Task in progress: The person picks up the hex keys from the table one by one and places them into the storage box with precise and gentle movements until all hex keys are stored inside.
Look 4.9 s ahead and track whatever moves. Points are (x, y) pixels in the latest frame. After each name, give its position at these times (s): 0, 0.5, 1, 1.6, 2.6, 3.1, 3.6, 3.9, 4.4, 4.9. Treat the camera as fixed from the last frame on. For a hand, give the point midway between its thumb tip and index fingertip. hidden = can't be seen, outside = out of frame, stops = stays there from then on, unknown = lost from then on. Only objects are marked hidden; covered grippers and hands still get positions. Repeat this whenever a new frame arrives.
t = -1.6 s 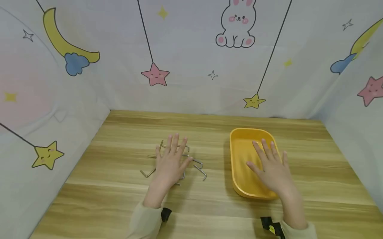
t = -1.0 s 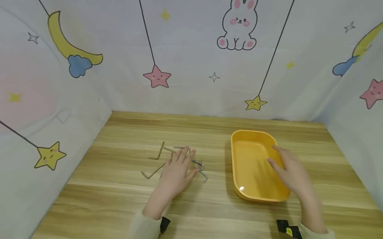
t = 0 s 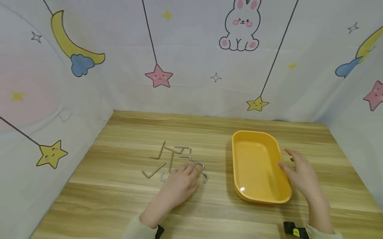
left hand: (198, 175) (196, 180) (195, 183) (197, 182) (199, 181) (194, 172) (189, 173) stops

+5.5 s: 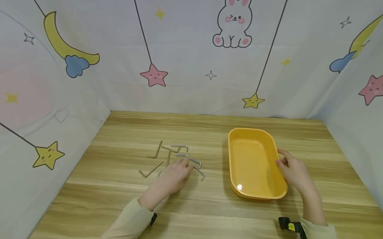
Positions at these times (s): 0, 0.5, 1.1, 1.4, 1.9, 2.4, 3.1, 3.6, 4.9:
silver hex key: hidden hidden hidden hidden (205, 167) (212, 166) (231, 166) (242, 168) (251, 183)
left hand: (185, 170) (182, 168) (183, 165) (188, 164) (197, 164) (207, 162) (225, 162) (235, 163) (247, 174)

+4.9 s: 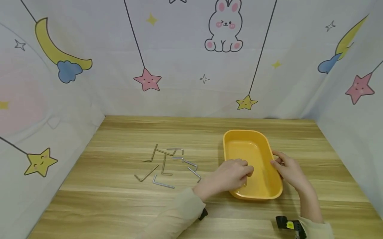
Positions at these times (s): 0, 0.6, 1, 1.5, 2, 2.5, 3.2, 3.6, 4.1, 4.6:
left hand: (242, 174) (245, 175) (242, 176) (242, 177) (243, 174) (246, 177) (246, 183) (243, 184) (233, 186) (218, 184)

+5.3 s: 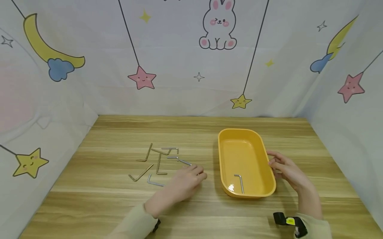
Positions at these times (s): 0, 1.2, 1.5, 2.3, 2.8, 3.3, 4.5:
silver hex key: (190, 172) (190, 172) (192, 181) (194, 181) (197, 180) hidden (208, 172)
left hand: (200, 178) (194, 174) (195, 174) (197, 175) (197, 174) (198, 172) (203, 168)

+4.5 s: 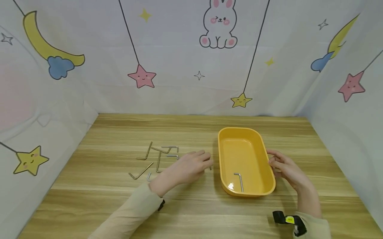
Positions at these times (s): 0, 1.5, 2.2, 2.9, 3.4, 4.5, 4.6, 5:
silver hex key: (210, 167) (233, 158) (240, 158) (241, 160) (242, 163) (235, 172) stops
left hand: (204, 165) (227, 156) (234, 158) (235, 160) (235, 163) stops

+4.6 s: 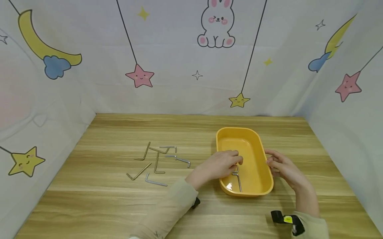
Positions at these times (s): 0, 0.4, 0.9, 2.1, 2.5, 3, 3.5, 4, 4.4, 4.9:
silver hex key: (184, 160) (184, 160) (184, 160) (184, 160) (184, 160) (184, 160) (184, 160) (190, 164) stops
left hand: (234, 164) (233, 164) (231, 164) (210, 165) (200, 165) (190, 163) (187, 160) stops

